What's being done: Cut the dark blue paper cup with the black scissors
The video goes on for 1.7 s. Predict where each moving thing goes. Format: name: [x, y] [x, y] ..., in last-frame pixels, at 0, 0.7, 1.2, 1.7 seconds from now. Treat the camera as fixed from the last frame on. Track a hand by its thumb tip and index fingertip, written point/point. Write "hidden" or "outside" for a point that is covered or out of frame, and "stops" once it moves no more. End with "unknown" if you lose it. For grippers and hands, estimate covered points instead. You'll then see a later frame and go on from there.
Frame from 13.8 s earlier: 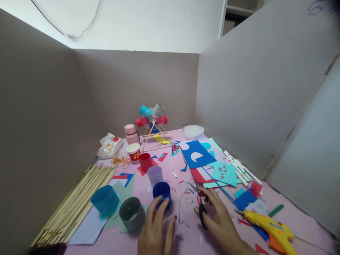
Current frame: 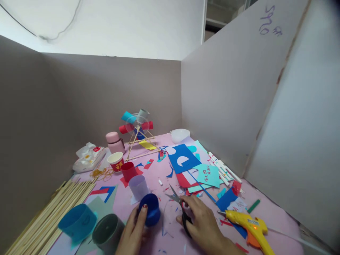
dark blue paper cup: [150, 210] [154, 207] [154, 207] [142, 218]
black-handled scissors: [181, 205] [189, 196] [199, 189] [190, 208]
left hand: [146, 206]/[144, 203] [175, 193]/[175, 196] [176, 224]/[182, 215] [151, 219]/[133, 204]
right hand: [183, 218]/[179, 199] [198, 205]/[189, 189] [194, 193]/[197, 181] [180, 206]/[181, 200]

